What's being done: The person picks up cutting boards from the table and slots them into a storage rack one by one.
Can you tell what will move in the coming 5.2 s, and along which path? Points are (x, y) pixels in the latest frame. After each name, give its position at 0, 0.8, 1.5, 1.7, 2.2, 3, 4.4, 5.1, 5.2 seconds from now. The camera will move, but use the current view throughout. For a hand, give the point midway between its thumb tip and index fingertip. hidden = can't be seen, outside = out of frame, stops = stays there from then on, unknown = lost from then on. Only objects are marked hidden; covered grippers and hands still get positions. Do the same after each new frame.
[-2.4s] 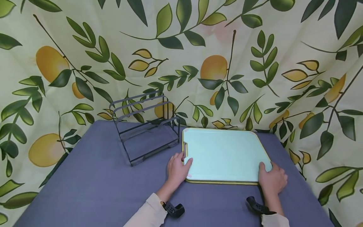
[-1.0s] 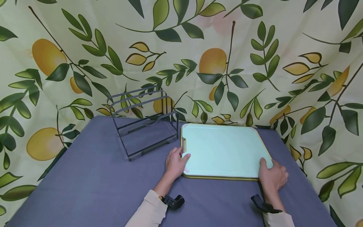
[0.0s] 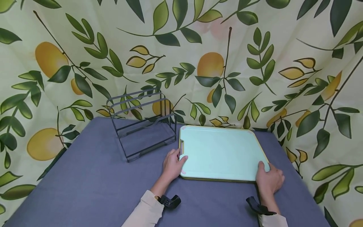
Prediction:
mint green cutting board: (221, 152) (221, 153) (221, 154) (221, 154) (221, 155) (221, 156) (222, 160) stops
right hand: (271, 165) (271, 165) (271, 166) (271, 167) (272, 169) (271, 171) (273, 177) (274, 180) (274, 181)

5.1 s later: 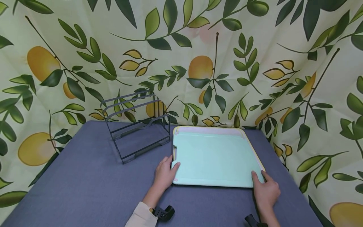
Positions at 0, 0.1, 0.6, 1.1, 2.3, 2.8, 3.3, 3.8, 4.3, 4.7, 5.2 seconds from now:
left hand: (179, 160) (178, 160) (178, 163) (177, 163) (176, 165) (178, 165) (179, 169) (181, 175) (182, 180) stops
right hand: (263, 174) (263, 174) (264, 176) (265, 176) (266, 178) (264, 177) (261, 177) (262, 178) (261, 183) stops

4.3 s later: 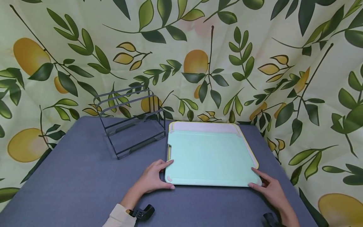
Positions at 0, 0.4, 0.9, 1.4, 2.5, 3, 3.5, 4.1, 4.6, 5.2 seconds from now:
left hand: (176, 175) (176, 175) (176, 175) (176, 175) (176, 174) (176, 174) (175, 174) (175, 172) (175, 167) (176, 160)
right hand: (254, 176) (253, 177) (253, 178) (253, 178) (254, 178) (255, 178) (257, 177) (260, 176) (263, 173) (268, 166)

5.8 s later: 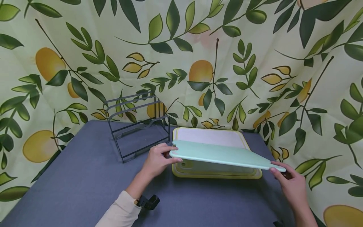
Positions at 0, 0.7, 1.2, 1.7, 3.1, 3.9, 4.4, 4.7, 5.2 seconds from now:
mint green cutting board: (219, 154) (220, 148) (221, 144) (222, 139) (222, 133) (222, 132) (222, 131) stops
left hand: (181, 156) (183, 144) (182, 139) (181, 132) (183, 122) (184, 122) stops
right hand: (274, 166) (275, 154) (275, 149) (276, 142) (270, 131) (270, 129) (269, 129) (270, 128) (267, 126)

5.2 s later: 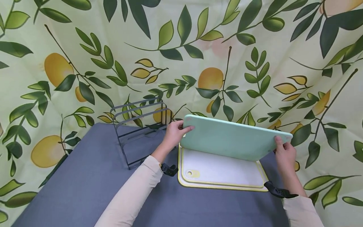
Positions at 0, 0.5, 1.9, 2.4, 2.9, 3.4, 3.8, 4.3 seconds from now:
left hand: (194, 129) (194, 130) (192, 128) (192, 129) (193, 130) (192, 133) stops
right hand: (279, 138) (275, 144) (273, 142) (274, 142) (275, 144) (276, 146) stops

